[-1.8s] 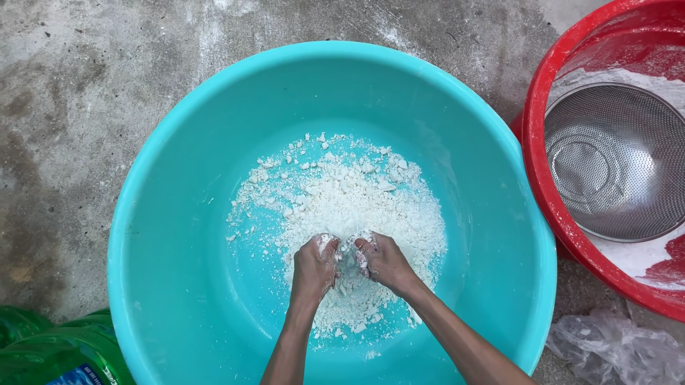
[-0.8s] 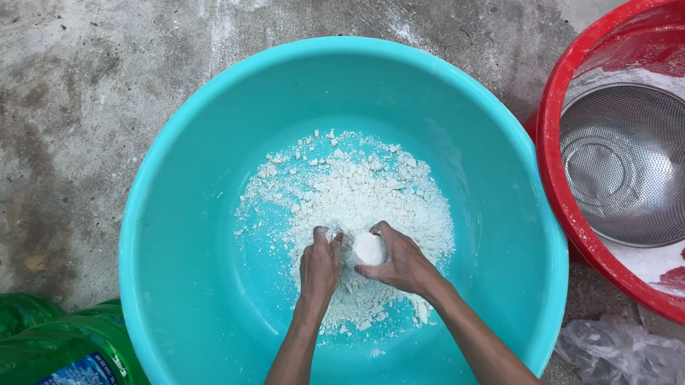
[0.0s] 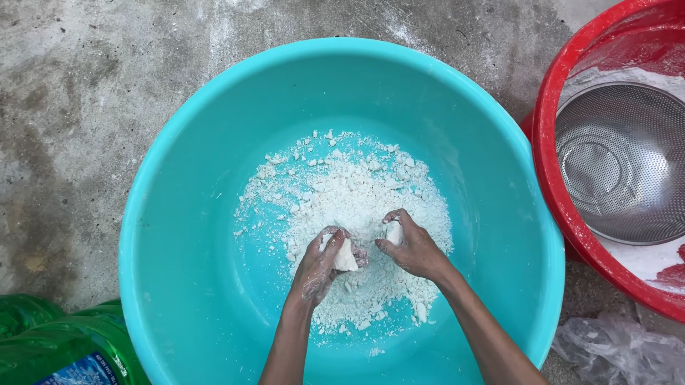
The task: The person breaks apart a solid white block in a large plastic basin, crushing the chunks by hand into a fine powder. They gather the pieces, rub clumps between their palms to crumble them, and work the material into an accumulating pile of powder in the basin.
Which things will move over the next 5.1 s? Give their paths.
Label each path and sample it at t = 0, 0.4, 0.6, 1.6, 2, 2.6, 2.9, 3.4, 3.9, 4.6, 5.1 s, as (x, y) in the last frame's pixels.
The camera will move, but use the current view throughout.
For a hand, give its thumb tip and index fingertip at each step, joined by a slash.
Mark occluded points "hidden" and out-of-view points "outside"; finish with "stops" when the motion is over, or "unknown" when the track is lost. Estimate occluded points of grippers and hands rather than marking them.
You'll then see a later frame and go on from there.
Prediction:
white chunk: (345, 256) (331, 244) (333, 248) hidden hidden hidden hidden hidden hidden hidden hidden
left hand: (340, 233)/(349, 233) (346, 235)/(349, 236) (337, 230)/(343, 239) (334, 232)/(344, 253) (334, 234)/(331, 231) (356, 254)/(350, 226) (345, 240)/(335, 247) (349, 282)/(359, 252) (345, 246)/(334, 232) (352, 213)/(336, 189) (349, 222)/(342, 230)
right hand: (376, 244)/(387, 222) (396, 256)/(403, 233) (389, 251)/(398, 226) (363, 243)/(352, 238) (368, 235)/(371, 254) (391, 256)/(402, 232) (375, 227)/(380, 243) (375, 228)/(368, 228) (364, 234)/(364, 233) (409, 225)/(412, 217) (397, 203)/(390, 192)

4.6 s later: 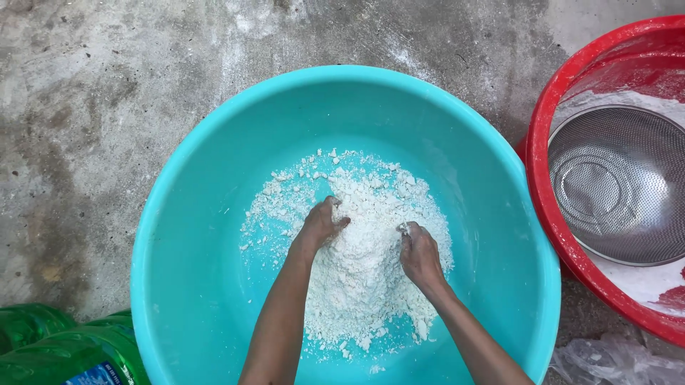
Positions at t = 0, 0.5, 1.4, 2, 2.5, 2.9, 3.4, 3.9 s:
left hand: (350, 225)/(334, 202) (346, 234)/(340, 242) (328, 238)/(322, 250) (353, 243)/(345, 227) (327, 242)/(324, 226) (351, 291)/(325, 258) (343, 246)/(331, 237) (360, 272)/(340, 248)
right hand: (405, 236)/(408, 228) (394, 214)/(387, 204) (408, 214)/(423, 235) (379, 228)/(383, 213) (400, 238)/(402, 219) (396, 268)/(414, 236) (393, 235)/(404, 239) (383, 256)/(387, 239)

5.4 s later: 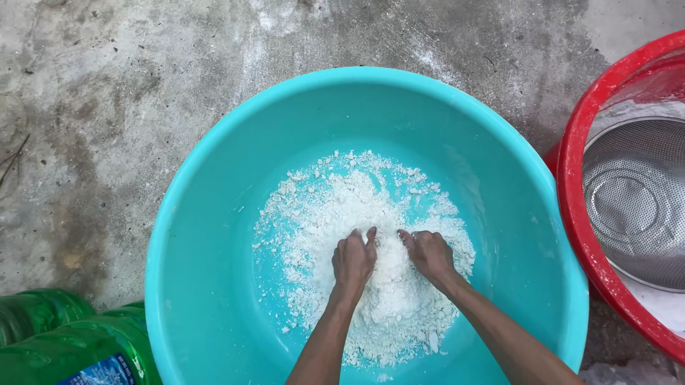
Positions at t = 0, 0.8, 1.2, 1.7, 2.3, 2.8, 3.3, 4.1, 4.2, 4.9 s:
crumbly white powder: (377, 257) (375, 251) (372, 253) (372, 255) (379, 252) (373, 251) (375, 250) (369, 252) (365, 250) (366, 243)
left hand: (375, 239)/(363, 239) (384, 246)/(388, 234) (406, 255)/(389, 231) (389, 227)/(376, 205) (362, 222)/(339, 212) (378, 250)/(363, 236) (391, 230)/(371, 210) (305, 246)/(289, 243) (314, 258)/(291, 258) (372, 242)/(360, 232)
right hand: (404, 235)/(416, 250) (414, 241)/(399, 231) (427, 250)/(398, 256) (422, 249)/(385, 244) (416, 232)/(428, 223) (401, 241)/(374, 244) (424, 237)/(381, 232) (428, 233)/(453, 221) (422, 240)/(445, 232) (400, 251)/(383, 243)

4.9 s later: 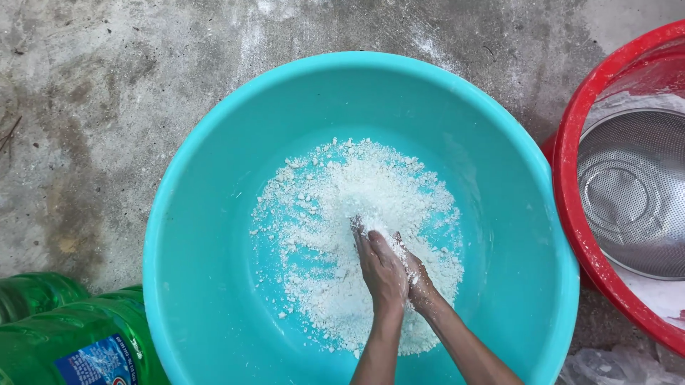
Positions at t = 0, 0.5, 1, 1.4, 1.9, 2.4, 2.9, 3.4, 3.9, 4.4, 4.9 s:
crumbly white powder: (371, 240) (370, 245) (373, 248) (372, 248) (369, 245) (373, 248) (375, 248) (375, 251) (372, 248) (371, 246) (377, 252)
left hand: (377, 236)/(366, 228) (385, 227)/(369, 212) (430, 260)/(408, 221) (445, 273)/(433, 224) (432, 238)/(418, 199) (376, 256)/(352, 252) (387, 260)/(374, 244) (396, 231)/(378, 213) (419, 258)/(396, 217) (439, 259)/(419, 209) (407, 223)/(396, 192)
right hand: (405, 248)/(388, 241) (420, 236)/(379, 232) (445, 234)/(405, 221) (445, 243)/(412, 232) (439, 230)/(395, 222) (403, 253)/(425, 253) (398, 250)/(383, 250) (422, 244)/(384, 243) (434, 240)/(397, 227) (435, 253)/(408, 235) (450, 230)/(398, 227)

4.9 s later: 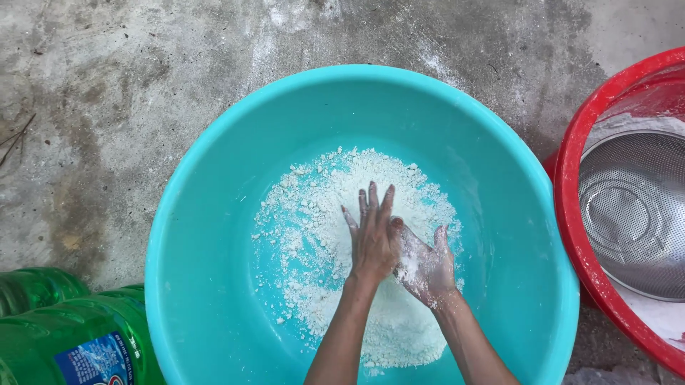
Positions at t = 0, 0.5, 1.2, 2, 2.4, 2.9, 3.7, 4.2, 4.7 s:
left hand: (399, 218)/(389, 187) (380, 258)/(363, 257) (384, 230)/(368, 216) (415, 245)/(391, 204) (422, 262)/(407, 213) (450, 284)/(445, 229) (386, 262)/(377, 263) (361, 234)/(363, 232) (399, 253)/(381, 225)
right hand: (443, 224)/(391, 222) (389, 249)/(400, 255) (426, 239)/(380, 235) (435, 242)/(387, 233) (444, 241)/(393, 233) (452, 240)/(412, 219) (396, 249)/(406, 258) (401, 260)/(375, 258) (433, 246)/(391, 246)

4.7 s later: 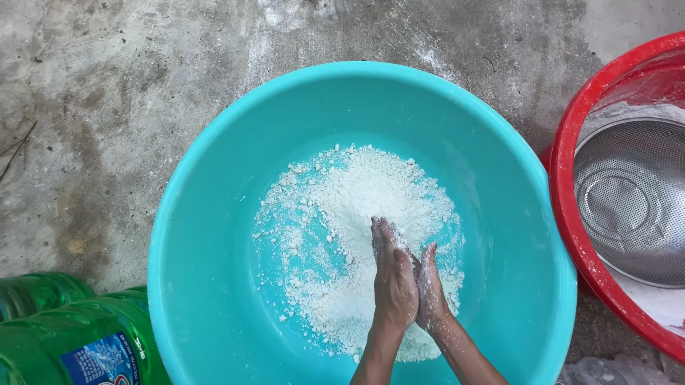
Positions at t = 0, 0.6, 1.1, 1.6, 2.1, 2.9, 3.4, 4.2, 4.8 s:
crumbly white powder: (372, 244) (361, 242) (364, 239) (369, 243) (375, 246) (367, 245) (363, 232) (370, 245) (373, 243)
left hand: (400, 251)/(382, 224) (442, 281)/(427, 218) (429, 252)/(424, 199) (374, 254)/(356, 248) (381, 261)/(382, 246) (410, 271)/(385, 229) (426, 272)/(400, 216) (339, 245)/(326, 241) (395, 266)/(384, 245)
right hand: (434, 245)/(393, 245) (433, 241)/(403, 219) (423, 244)/(397, 235) (388, 256)/(404, 252) (391, 250)/(387, 243) (430, 248)/(393, 245) (439, 248)/(393, 240) (400, 255)/(414, 241) (399, 249)/(389, 237)

